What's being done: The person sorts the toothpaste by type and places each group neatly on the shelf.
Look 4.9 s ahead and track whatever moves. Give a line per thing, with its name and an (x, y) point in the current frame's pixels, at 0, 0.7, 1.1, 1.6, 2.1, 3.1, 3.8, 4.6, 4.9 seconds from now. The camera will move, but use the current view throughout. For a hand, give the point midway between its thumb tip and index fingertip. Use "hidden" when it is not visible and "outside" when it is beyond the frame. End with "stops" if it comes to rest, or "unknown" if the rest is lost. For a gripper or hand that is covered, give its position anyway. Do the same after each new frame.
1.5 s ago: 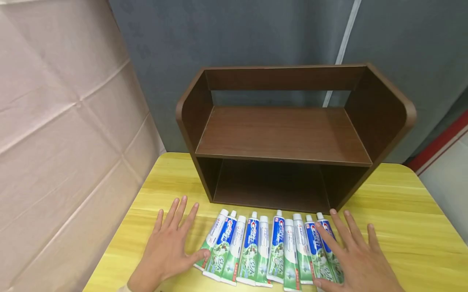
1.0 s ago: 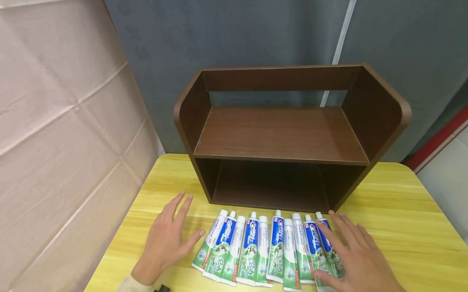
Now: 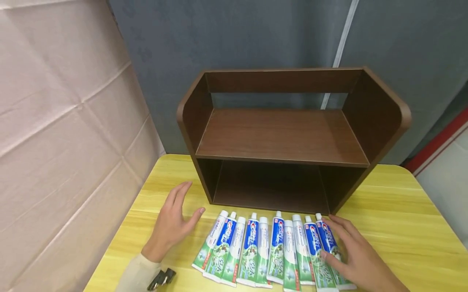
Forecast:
left hand: (196, 197) (198, 184) (201, 180) (202, 179) (202, 178) (203, 176) stops
right hand: (321, 238) (326, 236) (326, 237) (326, 239) (327, 242) (327, 251) (330, 252) (333, 238) (332, 234)

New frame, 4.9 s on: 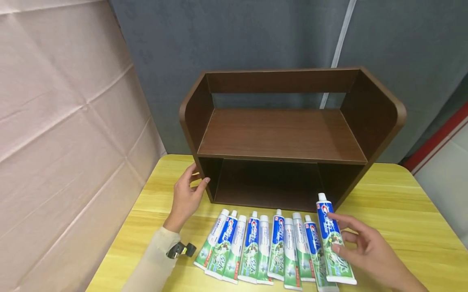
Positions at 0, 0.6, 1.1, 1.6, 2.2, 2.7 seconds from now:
blue and green Crest toothpaste tube: (332, 238) (321, 227) (308, 216) (301, 207) (294, 197) (285, 187)
right hand: (332, 230) (324, 221) (313, 210) (304, 201) (298, 192) (289, 183)

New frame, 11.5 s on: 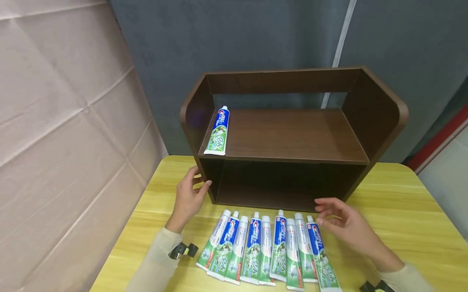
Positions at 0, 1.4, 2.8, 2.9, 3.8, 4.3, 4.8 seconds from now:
blue and green Crest toothpaste tube: (320, 254) (320, 254) (321, 255) (321, 254) (318, 243) (312, 234) (303, 224)
right hand: (318, 213) (310, 233) (312, 231) (311, 229) (307, 211) (301, 199) (294, 186)

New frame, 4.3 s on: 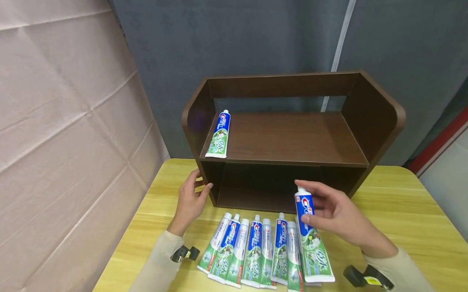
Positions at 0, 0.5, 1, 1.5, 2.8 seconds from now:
blue and green Crest toothpaste tube: (311, 234) (303, 222) (293, 202) (276, 172) (248, 129)
right hand: (301, 201) (294, 188) (288, 167) (274, 141) (246, 100)

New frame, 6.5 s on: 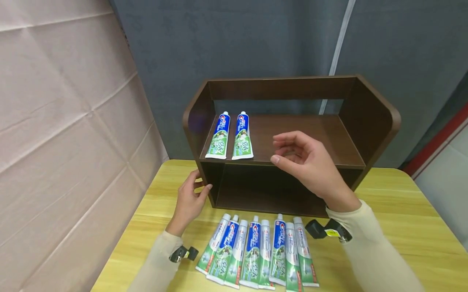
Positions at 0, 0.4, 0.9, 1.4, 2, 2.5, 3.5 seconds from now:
right hand: (274, 149) (289, 167) (299, 189) (302, 206) (305, 224) (306, 232) (308, 251)

